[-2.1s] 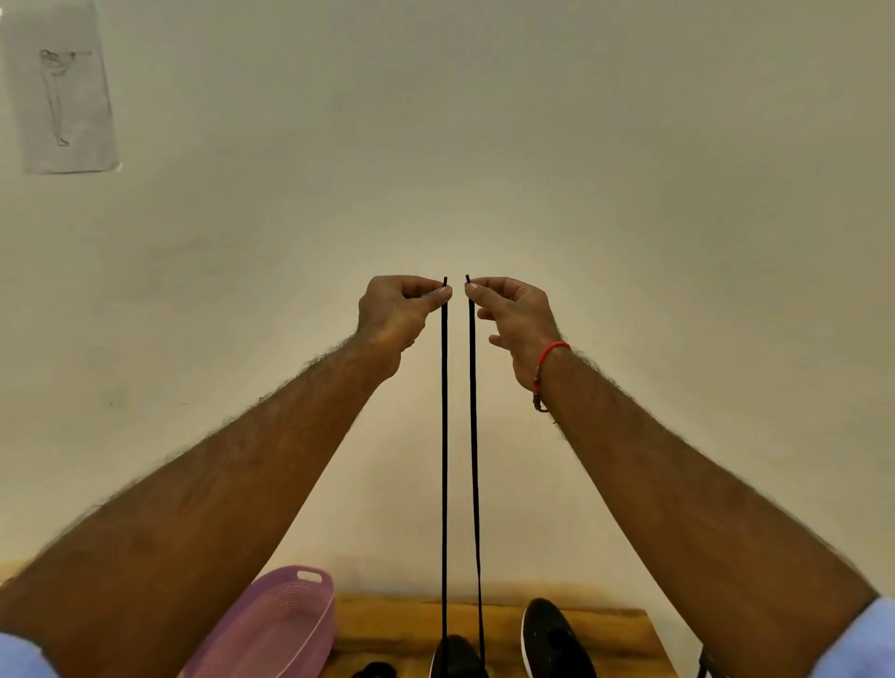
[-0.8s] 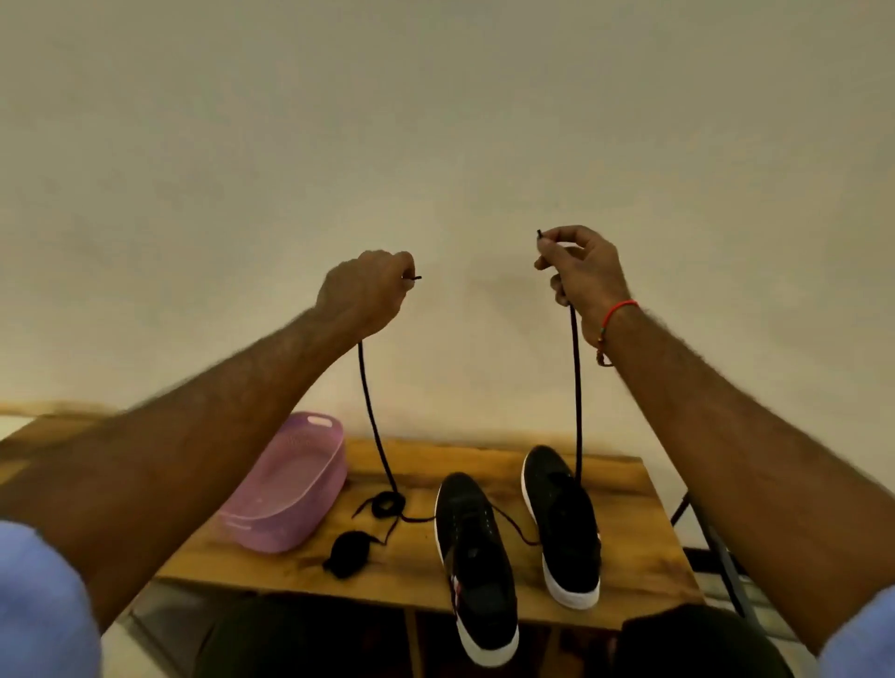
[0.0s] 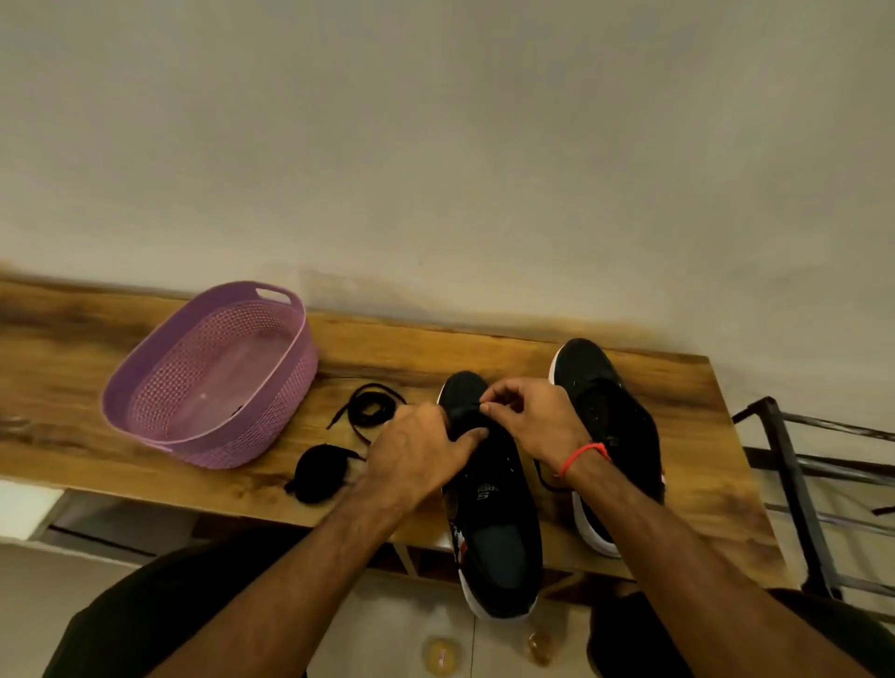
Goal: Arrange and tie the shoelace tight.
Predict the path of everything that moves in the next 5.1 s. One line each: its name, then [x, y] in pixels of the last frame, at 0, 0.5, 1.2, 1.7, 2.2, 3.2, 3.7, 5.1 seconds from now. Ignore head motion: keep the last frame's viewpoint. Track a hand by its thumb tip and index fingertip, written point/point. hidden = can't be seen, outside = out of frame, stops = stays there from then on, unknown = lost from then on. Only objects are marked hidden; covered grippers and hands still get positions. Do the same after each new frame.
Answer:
long black shoelace: [473, 418] [465, 437] [450, 440] [417, 429] [453, 421] [443, 423] [405, 401] [419, 497]
left hand: [487, 428]/[447, 439] [441, 433]/[448, 442] [450, 431]/[462, 438] [394, 379]/[403, 384] [459, 412]/[454, 422] [459, 431]/[443, 419] [347, 331]/[346, 324] [454, 445]/[452, 433]
right hand: [482, 403]/[478, 402] [470, 428]/[466, 424] [462, 433]/[462, 422] [452, 431]/[457, 422] [463, 437]/[459, 421] [468, 440]/[459, 421] [471, 441]/[461, 421] [497, 418]/[473, 400]

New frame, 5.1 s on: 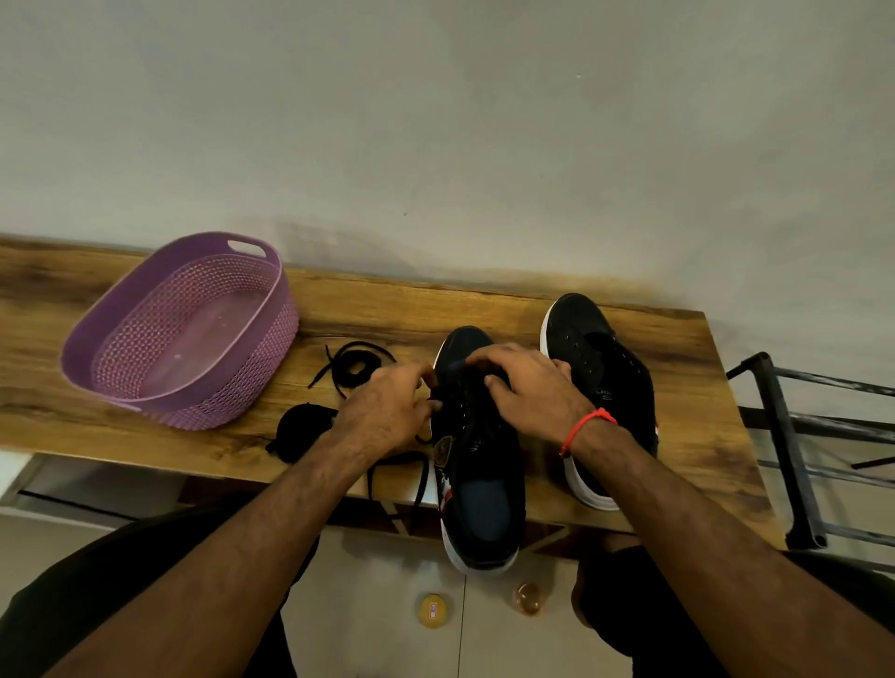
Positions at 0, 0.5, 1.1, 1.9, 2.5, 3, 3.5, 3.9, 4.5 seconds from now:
long black shoelace: [406, 454] [393, 452] [417, 416] [409, 412] [414, 404] [417, 405] [421, 381] [436, 336] [417, 404]
coiled black shoelace: [354, 368] [354, 368] [354, 368] [393, 393] [336, 336] [322, 334] stops
black wound lace bundle: [301, 431] [301, 431] [301, 431] [301, 431] [301, 431] [290, 382] [279, 384] stops
left hand: [441, 401]/[439, 389] [453, 321]/[455, 324] [440, 305]/[471, 291] [378, 385]/[393, 370] [329, 354]/[339, 314] [307, 379]/[324, 362] [441, 336]/[453, 340] [355, 285]/[355, 291] [445, 312]/[456, 311]
right hand: [487, 371]/[461, 354] [450, 377]/[443, 340] [451, 338]/[470, 318] [501, 295]/[482, 308] [502, 295]/[483, 309] [504, 295]/[484, 308] [543, 273]/[524, 279] [526, 293]/[509, 302] [478, 401]/[502, 387]

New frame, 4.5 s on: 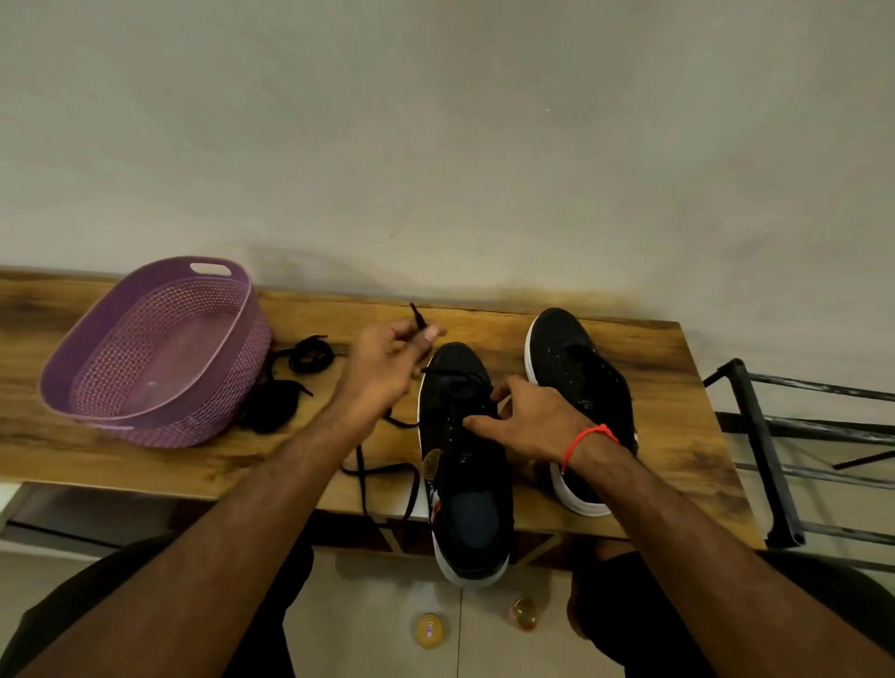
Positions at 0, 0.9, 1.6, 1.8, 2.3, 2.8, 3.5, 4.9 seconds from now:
long black shoelace: [406, 419] [483, 403] [487, 405] [489, 404] [486, 400] [493, 399] [498, 400] [500, 392]
left hand: [431, 330]/[441, 328] [483, 402]/[476, 391] [486, 397]/[476, 396] [488, 398]/[486, 394] [478, 402]/[471, 402] [484, 398]/[481, 390] [463, 415]/[415, 350] [451, 408]/[434, 385]
right hand: [465, 414]/[488, 400] [516, 399]/[499, 412] [513, 401]/[494, 413] [511, 400]/[492, 414] [512, 400]/[489, 411] [503, 397]/[498, 402] [534, 332]/[526, 321] [522, 362]/[533, 367]

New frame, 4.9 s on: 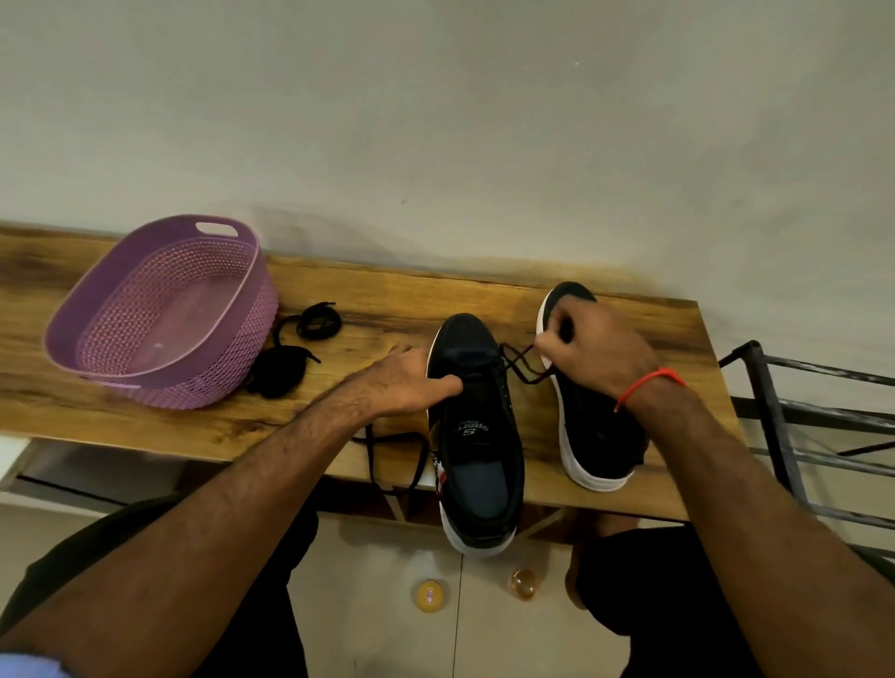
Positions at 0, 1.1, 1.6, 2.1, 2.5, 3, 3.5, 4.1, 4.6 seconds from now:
long black shoelace: [515, 363] [460, 380] [484, 380] [505, 364] [616, 145] outside outside outside outside
black sneaker with white sole: [474, 433] [469, 423] [552, 406] stops
left hand: [464, 378]/[446, 356] [447, 371]/[451, 386] [436, 370]/[438, 384] [382, 156]/[441, 142] outside unknown
right hand: [539, 333]/[550, 339] [472, 368]/[462, 359] [528, 304]/[520, 305] [678, 41]/[662, 25] unknown

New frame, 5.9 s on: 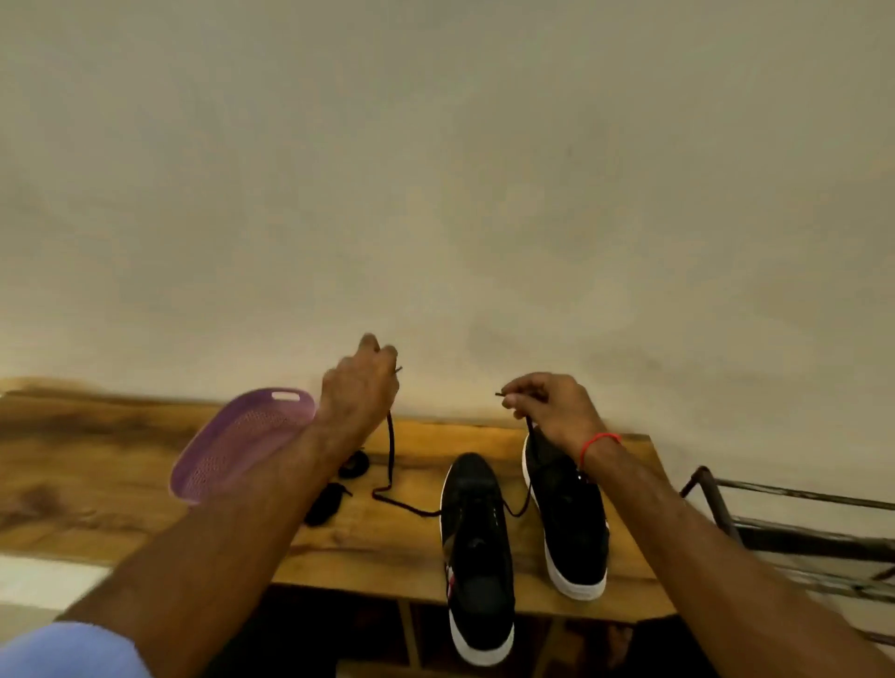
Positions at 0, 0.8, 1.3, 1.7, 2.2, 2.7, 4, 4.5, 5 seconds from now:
long black shoelace: [447, 510] [467, 502] [454, 510] [447, 506] [425, 510] [409, 502] [417, 528] [470, 484] [459, 493]
black sneaker with white sole: [477, 556] [473, 535] [474, 538] [473, 535] [473, 539] stops
left hand: [388, 368]/[383, 365] [469, 507]/[456, 515] [449, 508]/[456, 514] [451, 497]/[455, 507] [441, 465]/[443, 468] [410, 433]/[406, 451] [416, 502]/[405, 500] [467, 488]/[472, 480] [461, 470]/[466, 468]
right hand: [509, 403]/[504, 396] [476, 501]/[473, 499] [461, 505]/[461, 502] [459, 506]/[452, 483] [459, 503]/[460, 496] [461, 505]/[459, 496] [458, 507]/[455, 501] [485, 455]/[475, 457] [466, 476]/[464, 471]

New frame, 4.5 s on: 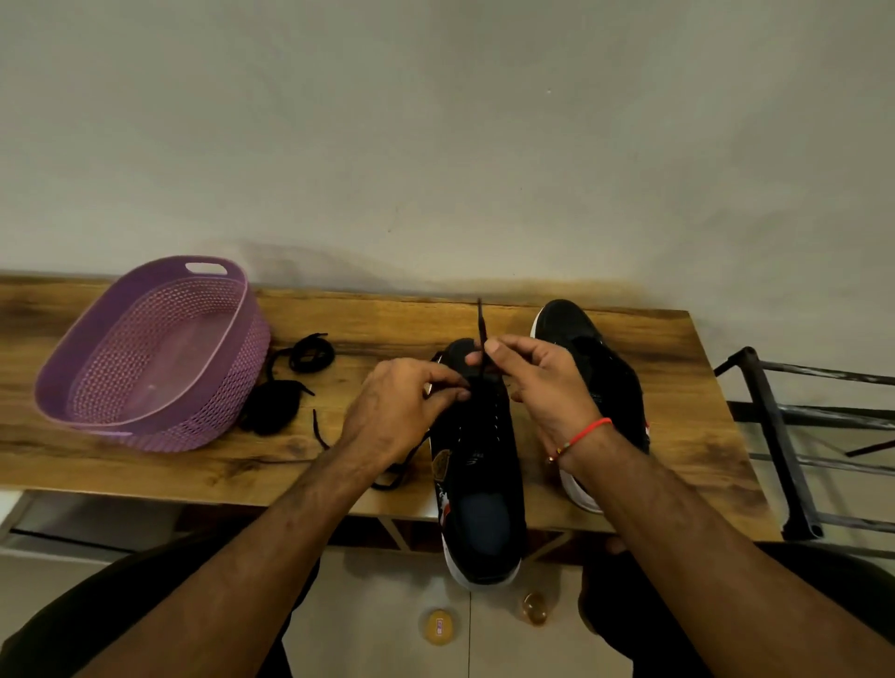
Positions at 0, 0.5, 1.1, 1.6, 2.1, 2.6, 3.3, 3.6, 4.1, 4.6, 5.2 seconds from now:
long black shoelace: [468, 384] [453, 395] [457, 393] [461, 391] [461, 401] [495, 408] [502, 410] [507, 411] stops
left hand: [465, 389]/[471, 377] [456, 365]/[464, 362] [461, 365]/[475, 351] [474, 375]/[485, 352] [477, 387]/[484, 378] [500, 400]/[498, 391] [507, 409]/[501, 397] [509, 411]/[503, 395] [502, 407]/[495, 393] [501, 411]/[496, 398] [454, 418]/[448, 406]
right hand: [491, 346]/[476, 348] [463, 374]/[460, 365] [474, 366]/[466, 379] [476, 359]/[484, 381] [499, 403]/[504, 411] [522, 402]/[515, 422] [516, 397]/[509, 416] [514, 405]/[513, 410] [524, 398]/[523, 410] [516, 407]/[513, 404] [591, 297]/[582, 298]

